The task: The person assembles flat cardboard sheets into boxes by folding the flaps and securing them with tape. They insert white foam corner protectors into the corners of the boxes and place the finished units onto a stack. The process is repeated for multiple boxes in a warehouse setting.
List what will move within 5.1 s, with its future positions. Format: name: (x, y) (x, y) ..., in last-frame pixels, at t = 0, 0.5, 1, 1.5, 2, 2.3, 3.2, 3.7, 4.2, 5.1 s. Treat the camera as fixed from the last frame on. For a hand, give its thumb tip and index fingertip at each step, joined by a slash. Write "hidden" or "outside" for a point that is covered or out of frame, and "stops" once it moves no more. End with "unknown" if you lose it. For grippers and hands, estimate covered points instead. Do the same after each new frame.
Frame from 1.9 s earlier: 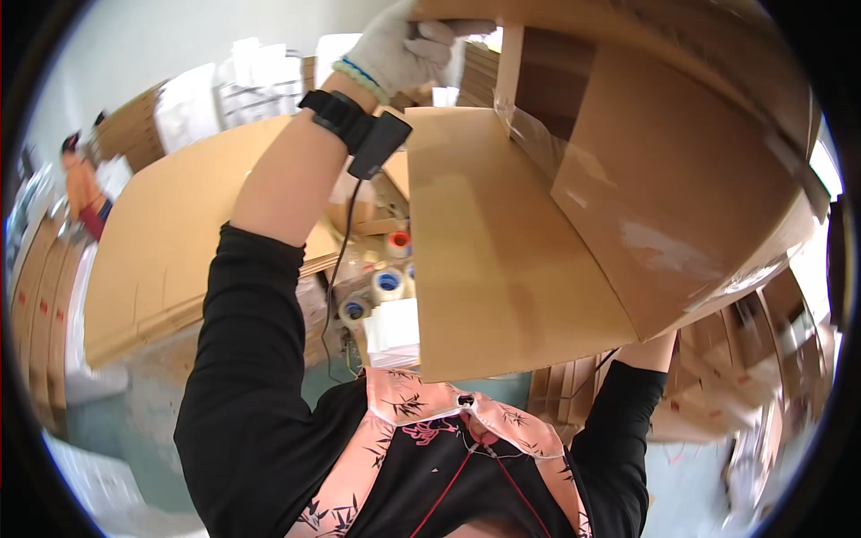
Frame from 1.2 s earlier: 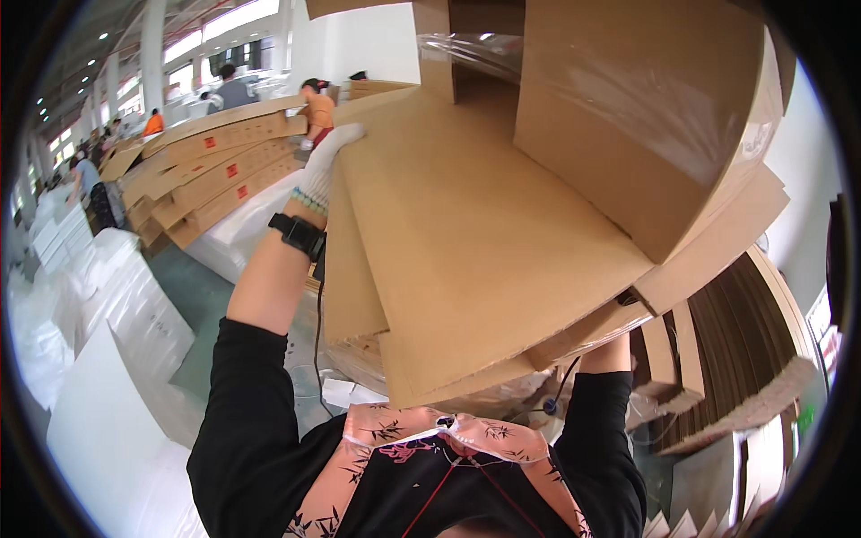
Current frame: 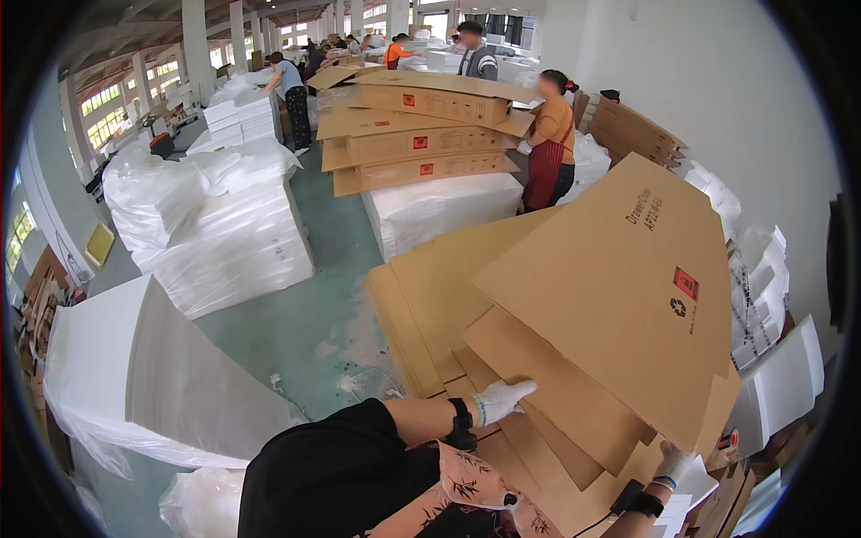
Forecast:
large printed cardboard box: (612, 316) (606, 318) (588, 335) (609, 366) (581, 345) (587, 309) (591, 272) (576, 246) (539, 249) (554, 287)
left hand: (532, 382)/(529, 384) (461, 303)/(461, 300) (465, 301)/(470, 288) (467, 306)/(471, 291) (441, 297)/(441, 275) (440, 286)/(415, 248) (428, 211)/(420, 188) (411, 73)/(406, 58) (384, 19)/(371, 42) (366, 247)/(379, 266)
right hand: (689, 429)/(685, 420) (714, 408)/(698, 396) (657, 420)/(651, 416) (605, 485)/(618, 476) (649, 512)/(652, 512) (699, 487)/(704, 492) (681, 532)/(681, 532) (706, 487)/(706, 496) (672, 482)/(668, 486) outside

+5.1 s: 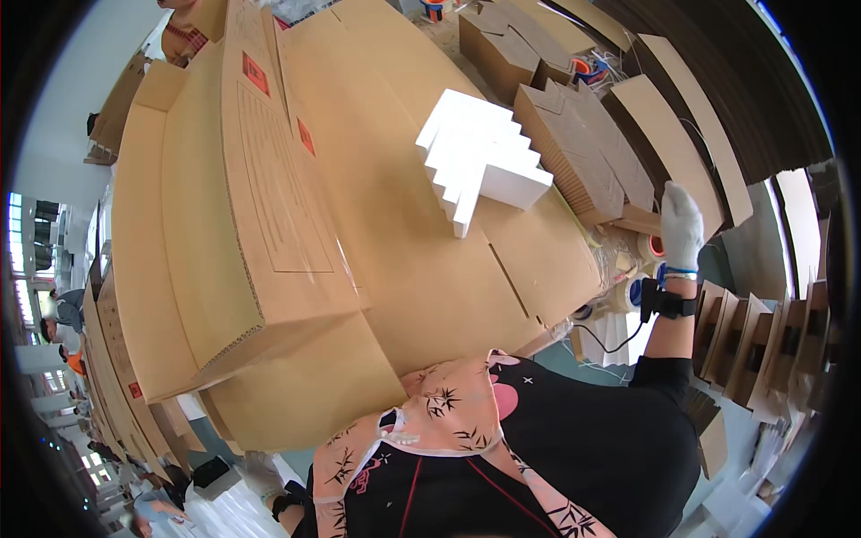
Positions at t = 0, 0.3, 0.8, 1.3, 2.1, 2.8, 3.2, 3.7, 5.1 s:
large printed cardboard box: (229, 242) (241, 215) (234, 218) (236, 224) (264, 215) (230, 260) (258, 205) (276, 127) (265, 197)
small cardboard corner piece: (638, 219) (629, 218) (620, 198) (613, 191) (577, 267) (538, 203) (490, 138) (210, 229) (413, 112)
left hand: (235, 459)/(246, 441) (233, 430)/(248, 412) (256, 443)/(270, 427) (247, 449)/(257, 434) (217, 396)/(215, 399) (238, 390)/(246, 399) (181, 371)/(171, 355) (181, 335)/(170, 324) (179, 325)/(177, 312)
right hand: (667, 194)/(668, 182) (649, 227)/(661, 208) (632, 213)/(645, 195) (622, 208)/(637, 189) (597, 279)/(614, 279) (444, 336)/(452, 332) (430, 272)/(463, 268) (152, 258)/(159, 243) (330, 172)/(330, 164)

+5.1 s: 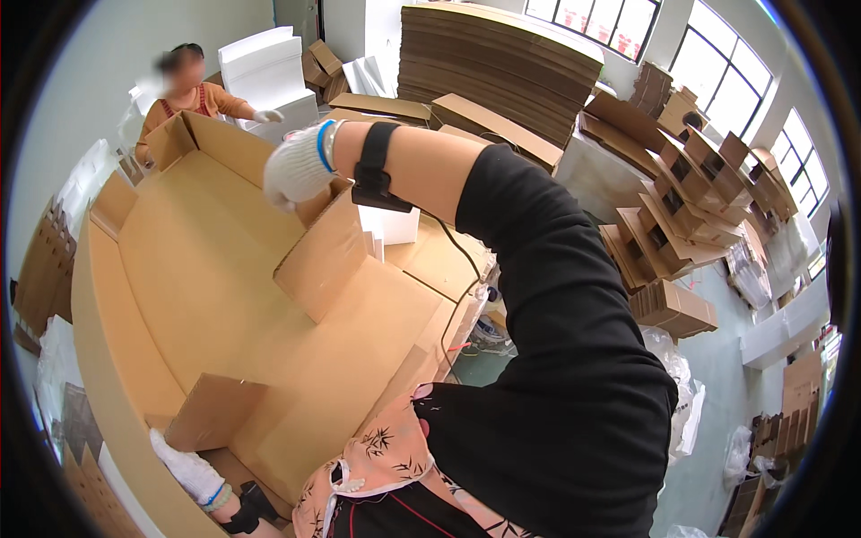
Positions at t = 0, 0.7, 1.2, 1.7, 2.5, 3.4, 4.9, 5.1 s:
large printed cardboard box: (222, 289) (210, 305) (186, 313) (209, 307) (173, 318) (230, 295) (139, 371) (127, 375)
white foam corner protector: (350, 186) (350, 186) (350, 186) (350, 186) (350, 186) (350, 186) (142, 276) (159, 341)
white foam corner protector: (360, 193) (360, 193) (360, 193) (360, 193) (360, 193) (360, 193) (142, 226) (164, 309)
small cardboard corner piece: (312, 208) hidden hidden (272, 301) hidden hidden hidden hidden
short cardboard strip: (485, 157) (485, 157) (475, 164) (467, 101) (211, 332) (258, 336) (211, 370) (202, 385)
left hand: (159, 434)/(153, 425) (134, 444)/(140, 432) (136, 482)/(141, 474) (140, 473)/(145, 464) (142, 436)/(150, 434) (194, 451)/(163, 412) (178, 434)/(163, 397) (177, 430)/(168, 397)
right hand: (294, 204)/(288, 209) (323, 220)/(303, 213) (511, 196)/(518, 180) (516, 139)/(517, 133) (263, 226)/(243, 230) (401, 206)/(394, 184) (123, 183)/(97, 197) (126, 293)/(118, 308)

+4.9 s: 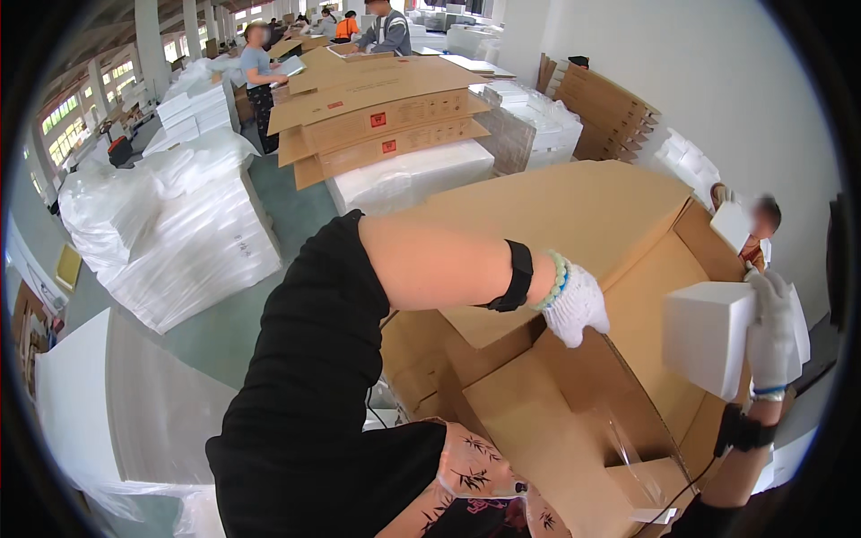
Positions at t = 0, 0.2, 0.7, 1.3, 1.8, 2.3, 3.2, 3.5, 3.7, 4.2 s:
large printed cardboard box: (632, 309) (629, 285) (670, 277) (674, 285) (673, 315) (689, 356) (709, 441) (693, 481) (677, 444) (673, 419)
white foam corner protector: (702, 336) (646, 335) (620, 329) (618, 320) (618, 320) (625, 338) (668, 374) (665, 397) stops
white foam corner protector: (733, 336) (664, 341) (633, 347) (637, 356) (697, 442) (700, 471) (705, 489) (715, 523) hidden hidden
short cardboard strip: (619, 397) (614, 387) (606, 363) (616, 382) (623, 393) (623, 409) (655, 446) stops
left hand: (573, 334)/(599, 321) (579, 335)/(602, 331) (571, 305)/(593, 305) (573, 316)/(599, 315) (577, 313)/(604, 314) (606, 331)/(603, 321) (595, 410)/(619, 412) (541, 470)/(561, 466) (544, 448)/(561, 439) (546, 417)/(562, 407)
right hand: (764, 311)/(759, 281) (680, 297)/(670, 283) (634, 301)/(641, 282) (636, 327)/(653, 325) (716, 448)/(712, 423) (691, 474)/(689, 473) (700, 460)/(717, 442) (668, 476)/(694, 463) outside outside

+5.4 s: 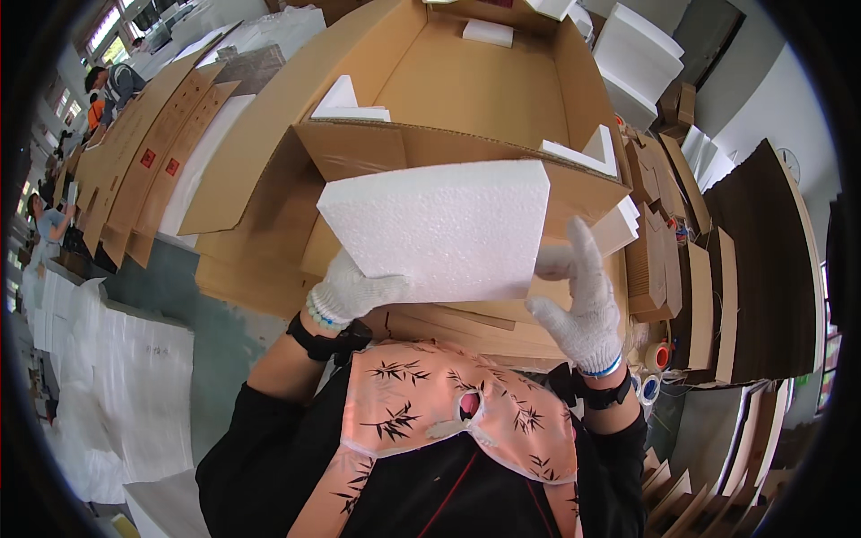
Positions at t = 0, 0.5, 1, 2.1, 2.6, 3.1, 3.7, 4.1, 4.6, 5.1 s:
large printed cardboard box: (457, 108) (457, 108) (447, 96) (470, 101) (487, 107) (478, 98) (470, 93) (480, 98) (460, 123) (463, 115)
flat white foam block: (437, 231) (480, 233) (522, 169) (413, 126) stops
long creased cardboard strip: (725, 303) (725, 303) (725, 303) (725, 303) (725, 303) (792, 353) (796, 349) (799, 359) (757, 446) (740, 501)
left hand: (411, 287)/(408, 220) (408, 303)/(414, 241) (385, 339)/(396, 297) (410, 303)/(410, 262) (367, 295)/(376, 248) (344, 285)/(353, 243) (341, 280)/(342, 240) (350, 277)/(354, 239) (383, 279)/(385, 240) (384, 267)/(401, 255)
right hand: (531, 296)/(568, 224) (625, 275)/(645, 210) (613, 197)/(603, 168) (580, 275)/(599, 227) (687, 399)/(686, 402) (706, 391)/(715, 397) (715, 393)/(718, 392) (735, 386)/(737, 388) (731, 470)/(729, 466) outside

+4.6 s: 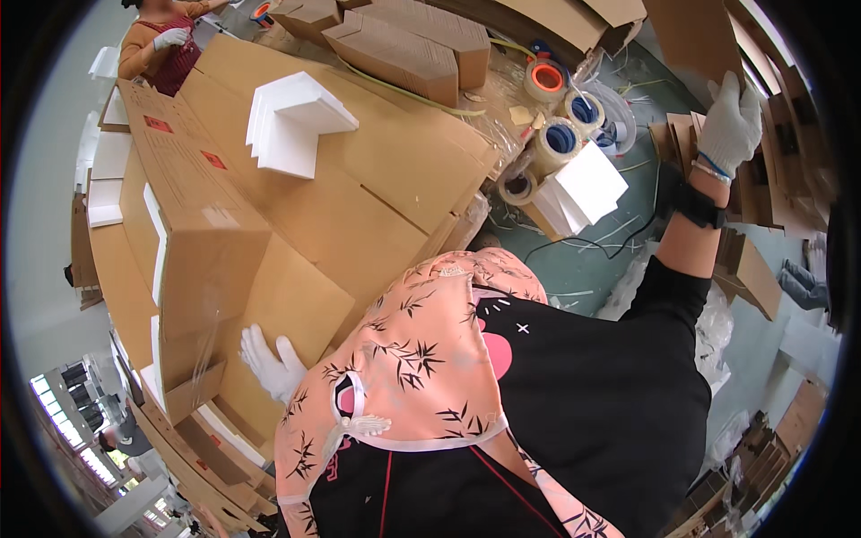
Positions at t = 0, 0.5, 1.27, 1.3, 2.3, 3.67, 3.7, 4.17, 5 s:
large printed cardboard box: (182, 249) (174, 247) (154, 316) stops
long creased cardboard strip: (693, 34) (726, 78) (222, 71) (204, 88) (270, 315) (215, 321) (203, 317) (158, 231) (233, 251)
left hand: (279, 340)/(254, 326) (263, 342)/(265, 321) (231, 428)/(230, 393) (222, 434)/(219, 396) (233, 434)/(223, 430) (233, 476)/(218, 479) (229, 476)/(214, 480) (126, 411)/(110, 399) (180, 366)/(162, 355)
right hand: (732, 74)/(726, 69) (736, 275)/(750, 254) (491, 286)/(464, 233) (463, 259)/(436, 208) (347, 114)/(332, 121) (283, 166)/(269, 98) (271, 164)/(255, 96) (124, 181)/(107, 150) (245, 205)/(234, 210)

